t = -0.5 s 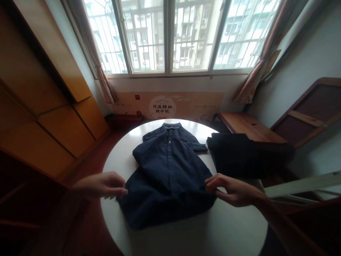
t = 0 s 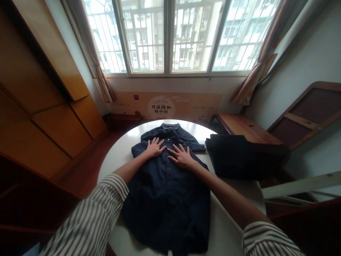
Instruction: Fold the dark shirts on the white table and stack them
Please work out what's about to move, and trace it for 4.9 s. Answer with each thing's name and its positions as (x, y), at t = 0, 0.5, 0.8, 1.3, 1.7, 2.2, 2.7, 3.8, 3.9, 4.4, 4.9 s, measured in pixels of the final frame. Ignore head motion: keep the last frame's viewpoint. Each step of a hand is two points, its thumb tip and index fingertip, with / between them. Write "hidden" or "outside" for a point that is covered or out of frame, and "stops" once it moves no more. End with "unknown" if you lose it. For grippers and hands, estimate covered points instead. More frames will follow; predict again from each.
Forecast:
navy short-sleeved button shirt: (167, 174) (166, 168) (167, 166) (163, 167) (160, 171) stops
left hand: (166, 147)/(164, 140) (147, 134)/(144, 132) (143, 128)/(142, 128) (134, 132)/(132, 129) (159, 140)/(155, 136) (162, 142)/(157, 136) unknown
right hand: (169, 159)/(167, 151) (160, 162)/(159, 155) (146, 213)/(137, 188) (144, 233)/(133, 219) (165, 158)/(160, 158) (186, 135)/(190, 136) (193, 128)/(192, 126) (173, 143)/(172, 139) (169, 140)/(170, 135) (168, 141)/(171, 136) (171, 139)/(172, 135)

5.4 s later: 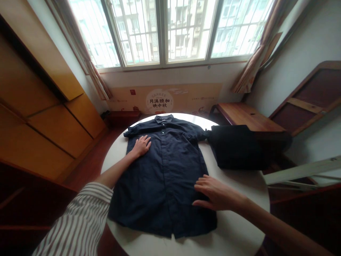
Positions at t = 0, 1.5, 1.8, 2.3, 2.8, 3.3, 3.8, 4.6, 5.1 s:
navy short-sleeved button shirt: (164, 167) (163, 173) (161, 166) (161, 163) (162, 161) (161, 160) (161, 158) (160, 169) (160, 169)
left hand: (152, 143)/(151, 138) (159, 137)/(155, 132) (158, 133)/(154, 128) (158, 130)/(153, 126) unknown
right hand: (196, 205)/(203, 199) (163, 144)/(164, 137) (160, 137)/(163, 131) (171, 129)/(172, 127) (194, 124)/(197, 123) (178, 122)/(178, 122) (173, 133)/(173, 128) (227, 213)/(208, 206) (209, 213)/(202, 216)

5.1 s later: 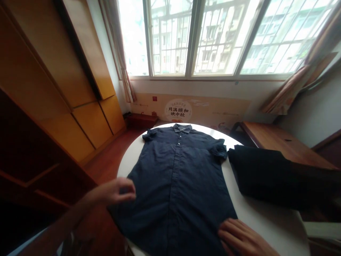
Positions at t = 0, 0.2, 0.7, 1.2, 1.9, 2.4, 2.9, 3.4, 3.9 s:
left hand: (133, 196)/(134, 197) (146, 143)/(148, 141) (149, 131)/(146, 132) (171, 140)/(166, 140) (168, 141)/(166, 136) (168, 141)/(166, 136) unknown
right hand: (225, 241)/(216, 242) (170, 205)/(163, 199) (155, 197)/(148, 184) (154, 197)/(148, 184) (208, 140)/(206, 138) (215, 141)/(219, 140) (207, 139)/(211, 137) (204, 139)/(208, 139) (203, 139)/(208, 135)

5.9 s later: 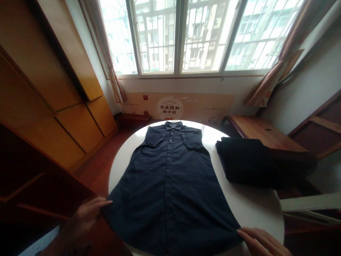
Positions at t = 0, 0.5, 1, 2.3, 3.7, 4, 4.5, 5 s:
navy short-sleeved button shirt: (168, 174) (171, 171) (175, 168) (174, 153) (176, 152) stops

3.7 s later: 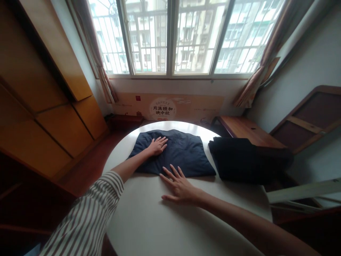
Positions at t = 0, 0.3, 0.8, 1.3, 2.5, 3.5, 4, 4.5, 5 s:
navy short-sleeved button shirt: (170, 153) (171, 152) (170, 153) (172, 152) (186, 155) (190, 157) (189, 153) (189, 152) (202, 189)
left hand: (167, 146)/(168, 140) (172, 146)/(173, 140) (135, 155)/(130, 152) (144, 149)/(144, 149) (193, 147)/(195, 143) (193, 147)/(194, 142) (188, 186)/(190, 171) (171, 171)/(181, 167) (173, 115)/(173, 106)

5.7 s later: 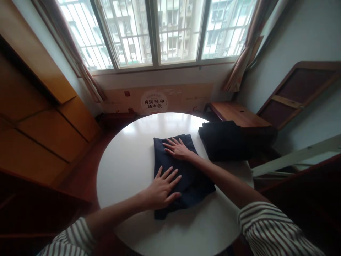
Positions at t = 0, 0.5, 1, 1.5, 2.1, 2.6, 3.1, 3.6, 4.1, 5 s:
navy short-sleeved button shirt: (180, 175) (178, 171) (179, 173) (179, 170) (179, 172) (180, 173) (186, 185) (184, 189) (184, 176) (173, 164)
left hand: (181, 199)/(184, 178) (198, 223)/(201, 197) (166, 206)/(174, 200) (177, 194)/(184, 186) (165, 146)/(161, 148) (157, 145)/(156, 136) (168, 222)/(176, 217) (175, 191)/(172, 170) (163, 164)/(161, 159) (171, 162)/(167, 151)
right hand: (166, 151)/(163, 144) (148, 155)/(147, 149) (192, 165)/(193, 161) (198, 164)/(198, 158) (182, 145)/(190, 146) (192, 142)/(192, 137) (215, 183)/(209, 187) (180, 172)/(176, 160) (192, 158)/(187, 152) (176, 161)/(174, 150)

